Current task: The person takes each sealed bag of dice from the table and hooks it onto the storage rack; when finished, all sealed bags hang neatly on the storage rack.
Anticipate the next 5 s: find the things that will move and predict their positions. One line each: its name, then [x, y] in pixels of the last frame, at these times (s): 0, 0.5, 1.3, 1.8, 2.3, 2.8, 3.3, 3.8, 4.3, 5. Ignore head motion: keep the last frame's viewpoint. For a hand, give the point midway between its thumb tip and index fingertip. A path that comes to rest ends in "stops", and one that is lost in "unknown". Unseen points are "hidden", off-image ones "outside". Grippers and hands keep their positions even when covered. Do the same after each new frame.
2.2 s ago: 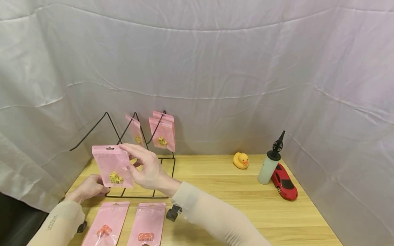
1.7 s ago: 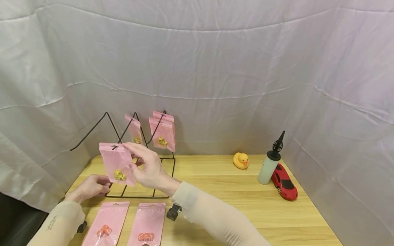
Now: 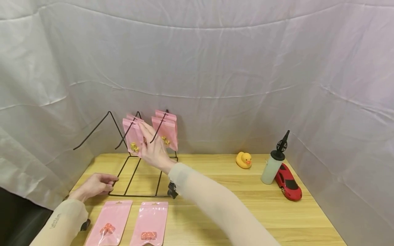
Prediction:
pink bag of red dice: [110, 223] [110, 223] [110, 223] [110, 223] [111, 223] [107, 221] [105, 214] [98, 205] [93, 187] [79, 170]
left hand: [116, 183] [116, 183] [116, 183] [111, 192] [113, 210] [107, 209] [104, 199] [94, 187] [83, 177] [62, 166]
right hand: [143, 133] [142, 133] [167, 166] [174, 178] [173, 182] stops

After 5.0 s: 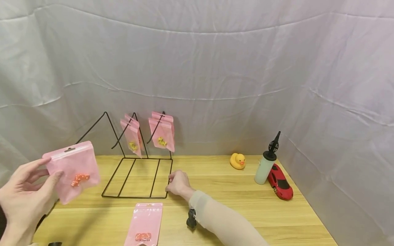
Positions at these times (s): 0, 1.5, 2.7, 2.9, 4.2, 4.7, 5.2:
pink bag of red dice: [74, 171] [89, 154] [101, 139] [102, 137] stops
left hand: [57, 166] [74, 150] [87, 134] [88, 132] [135, 200] [144, 211] [144, 218]

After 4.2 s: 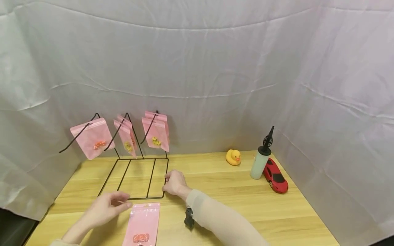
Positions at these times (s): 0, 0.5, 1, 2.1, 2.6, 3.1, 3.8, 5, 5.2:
pink bag of red dice: [142, 225] [142, 225] [142, 226] [140, 201] [122, 192] [100, 185] [69, 171] [72, 162] [76, 162]
left hand: [132, 201] [141, 212] [141, 219] [132, 193] [112, 183] [82, 176] [46, 163] [50, 155] [54, 152]

